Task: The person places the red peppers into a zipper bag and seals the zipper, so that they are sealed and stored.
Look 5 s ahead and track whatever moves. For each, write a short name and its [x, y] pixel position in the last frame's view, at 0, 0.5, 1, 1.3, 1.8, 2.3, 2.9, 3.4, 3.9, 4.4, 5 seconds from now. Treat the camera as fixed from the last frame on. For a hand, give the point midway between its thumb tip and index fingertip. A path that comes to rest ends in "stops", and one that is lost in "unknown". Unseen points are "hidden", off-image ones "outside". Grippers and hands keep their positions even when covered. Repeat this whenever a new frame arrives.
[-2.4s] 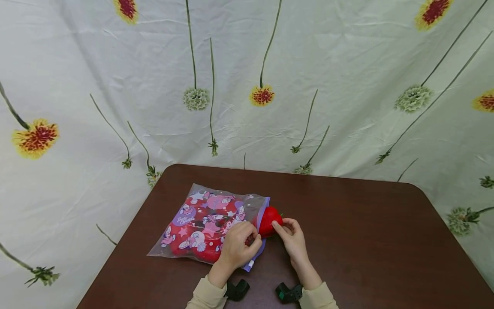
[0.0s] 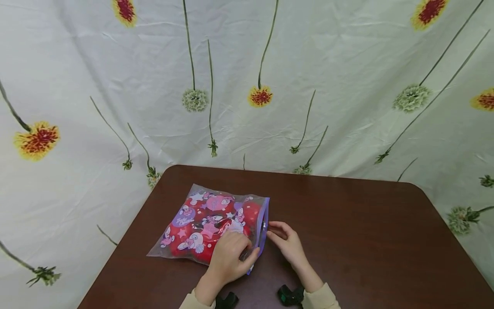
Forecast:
left hand: [245, 249] [236, 264] [235, 273] [238, 273] [241, 269] [241, 269] [243, 270] [240, 270] [242, 273] stops
right hand: [259, 227] [259, 237] [254, 255] [247, 263] [245, 263] [244, 264] [243, 263] [244, 259] [249, 245] stops

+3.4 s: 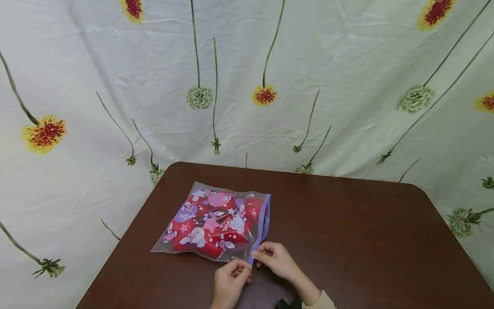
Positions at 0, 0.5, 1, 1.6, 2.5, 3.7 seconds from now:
left hand: [242, 266] [244, 270] [244, 267] [246, 267] [249, 275] unknown
right hand: [246, 256] [250, 242] [248, 240] [248, 242] [254, 227] unknown

